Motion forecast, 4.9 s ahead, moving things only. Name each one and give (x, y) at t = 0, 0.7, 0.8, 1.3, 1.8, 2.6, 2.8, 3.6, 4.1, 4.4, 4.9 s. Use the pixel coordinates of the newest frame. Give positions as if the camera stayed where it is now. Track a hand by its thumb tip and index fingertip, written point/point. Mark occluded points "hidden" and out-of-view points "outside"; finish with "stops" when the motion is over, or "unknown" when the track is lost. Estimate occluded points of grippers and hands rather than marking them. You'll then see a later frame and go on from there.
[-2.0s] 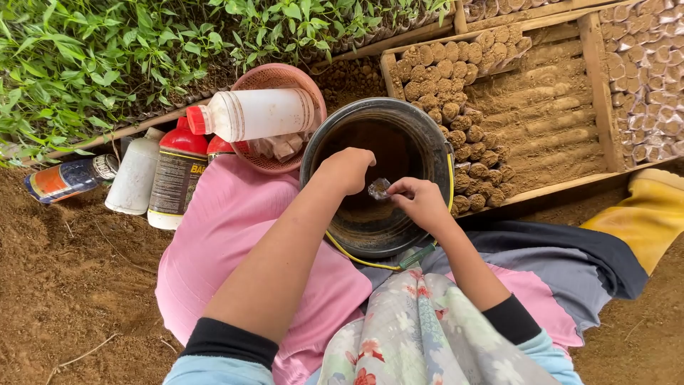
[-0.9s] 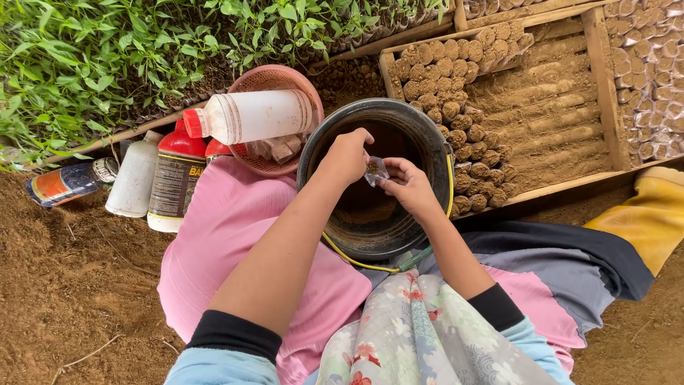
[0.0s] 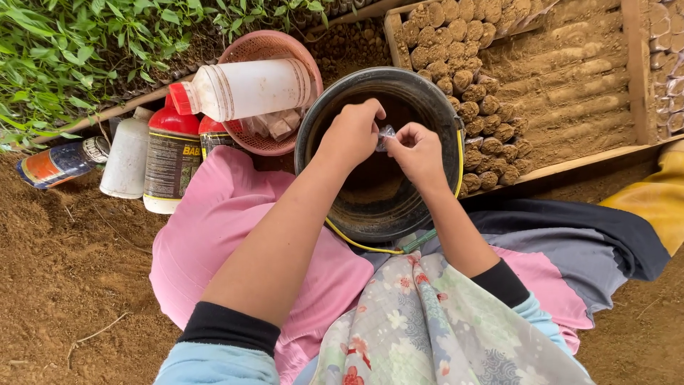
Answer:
small clear plastic seedling bag: (385, 137) (384, 118) (384, 116) (387, 118) (381, 120) (376, 131) (377, 132) (379, 132) (391, 124) (392, 127) (390, 131)
left hand: (372, 134)/(379, 118) (365, 118)/(375, 121) (365, 119)/(376, 121) (368, 119)/(378, 119) (361, 119)/(370, 121) (357, 127)/(371, 130) (362, 131)/(370, 127) (368, 139)/(377, 125) (381, 129)/(393, 111) (381, 128)/(395, 114) (379, 132)/(391, 119)
right hand: (388, 140)/(394, 145) (367, 178)/(359, 177) (374, 175)/(370, 176) (370, 184)/(365, 189) (421, 63)/(414, 43) (387, 185)/(380, 175) (397, 155)/(392, 142) (392, 143)/(382, 117) (372, 177)/(379, 172) (363, 197)/(359, 191) (414, 139)/(407, 119)

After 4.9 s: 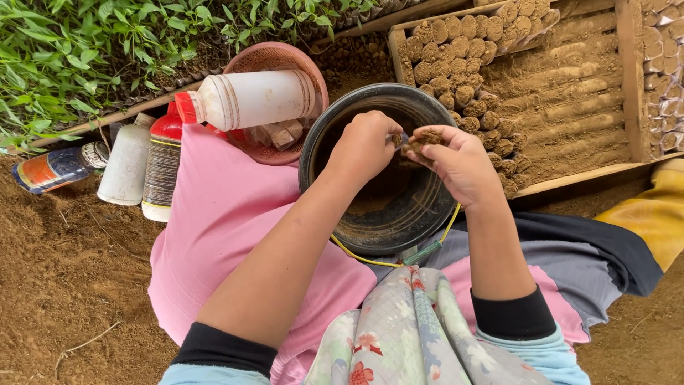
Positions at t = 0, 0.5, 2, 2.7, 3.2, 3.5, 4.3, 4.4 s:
small clear plastic seedling bag: (400, 142) (399, 142) (395, 128) (396, 135) (397, 144) (394, 144) (395, 151) (396, 151)
left hand: (389, 143)/(401, 130) (389, 145)/(399, 130) (391, 143)/(402, 116) (391, 156)/(402, 125) (388, 156)/(405, 135) (389, 156)/(403, 138) (389, 167)/(405, 140) (389, 166)/(407, 139)
right hand: (422, 151)/(416, 131) (414, 153)/(404, 126) (391, 171)/(387, 156) (405, 178)/(403, 168) (414, 146)/(407, 129) (412, 148)/(396, 138) (401, 172)/(394, 151) (401, 171)/(395, 151)

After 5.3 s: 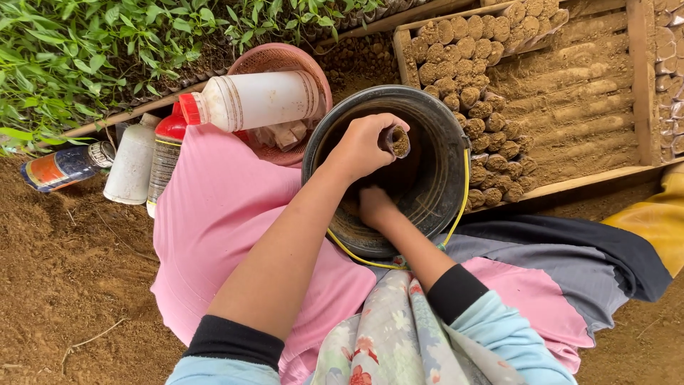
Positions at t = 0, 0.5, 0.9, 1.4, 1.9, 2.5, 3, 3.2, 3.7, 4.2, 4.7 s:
left hand: (392, 157)/(408, 130) (386, 153)/(398, 139) (389, 154)/(395, 144) (390, 160)/(403, 138) (391, 159)/(404, 135) (386, 155)/(400, 132) (388, 154)/(402, 131) (386, 155)/(402, 133) stops
right hand: (362, 207)/(365, 204) (413, 160)/(408, 151) (407, 156)/(396, 133) (430, 168)/(400, 147) (437, 158)/(399, 142) (430, 161)/(415, 152) (357, 203)/(355, 195) (381, 190)/(376, 184) (418, 152)/(405, 136) (412, 151)/(397, 126) (427, 167)/(400, 142)

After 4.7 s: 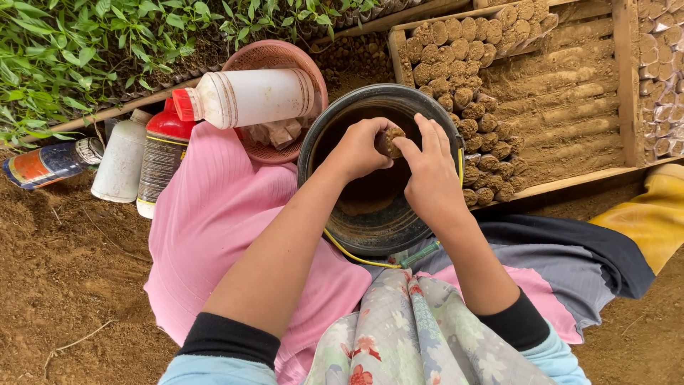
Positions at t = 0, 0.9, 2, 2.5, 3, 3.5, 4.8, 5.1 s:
small clear plastic seedling bag: (390, 142) (397, 137) (395, 138) (386, 140) (385, 142) (392, 145) (418, 200) (421, 217)
left hand: (388, 165)/(397, 136) (394, 155)/(406, 127) (387, 151)/(399, 127) (387, 153)/(396, 121) (385, 164)/(395, 122) (386, 165)/(399, 126) (387, 213)/(421, 210) (394, 226)/(422, 224)
right hand: (425, 168)/(398, 141) (425, 172)/(409, 160) (419, 143)/(404, 120) (418, 175)/(390, 117) (415, 170)/(391, 110) (427, 171)/(438, 117) unknown

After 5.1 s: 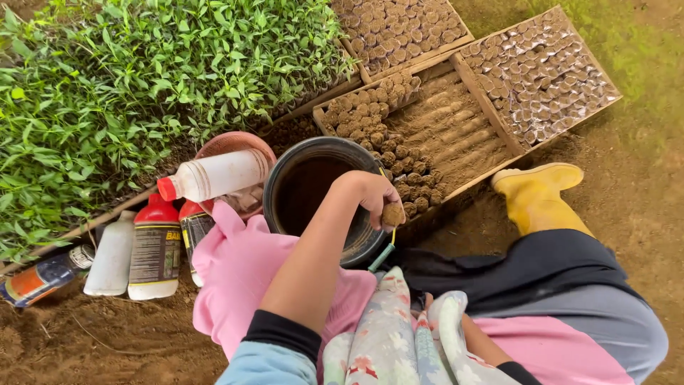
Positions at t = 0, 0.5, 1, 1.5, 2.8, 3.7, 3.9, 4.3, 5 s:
small clear plastic seedling bag: (392, 214) (409, 214) (385, 203) (371, 193) (413, 148) hidden hidden hidden hidden
left hand: (377, 227)/(395, 219) (390, 224)/(408, 221) (370, 218)/(388, 191) (356, 206)/(359, 168) (360, 207)/(356, 204) (342, 242)/(336, 231) (350, 233)/(342, 239) (339, 259)/(339, 226) (301, 245)/(308, 239)
right hand: (427, 271)/(439, 249) (423, 283)/(431, 266) (387, 221)/(393, 187) (386, 198)/(373, 179) (424, 153)/(410, 144) (415, 129)/(398, 129) (401, 143)/(391, 146) (363, 195)/(362, 197) (352, 198)/(353, 201)

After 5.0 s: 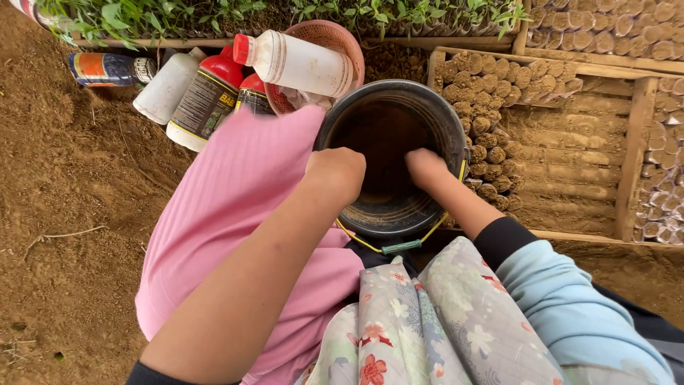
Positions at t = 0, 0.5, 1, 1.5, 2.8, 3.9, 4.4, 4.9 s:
small clear plastic seedling bag: hidden hidden hidden hidden hidden (390, 156) (384, 144) (384, 142)
left hand: (334, 188)/(344, 186) (338, 187)/(346, 190) (344, 166)/(353, 169) (368, 147)/(379, 144) (353, 160)/(360, 162) (383, 166)/(376, 161) (376, 147)/(373, 154) (375, 152)/(371, 129)
right hand: (416, 165)/(415, 169) (393, 178)/(393, 179) (386, 189)/(391, 189) (390, 174)/(395, 169) (393, 181)/(386, 174) (385, 144)/(391, 137) (388, 152)/(395, 128) (392, 147)/(400, 124)

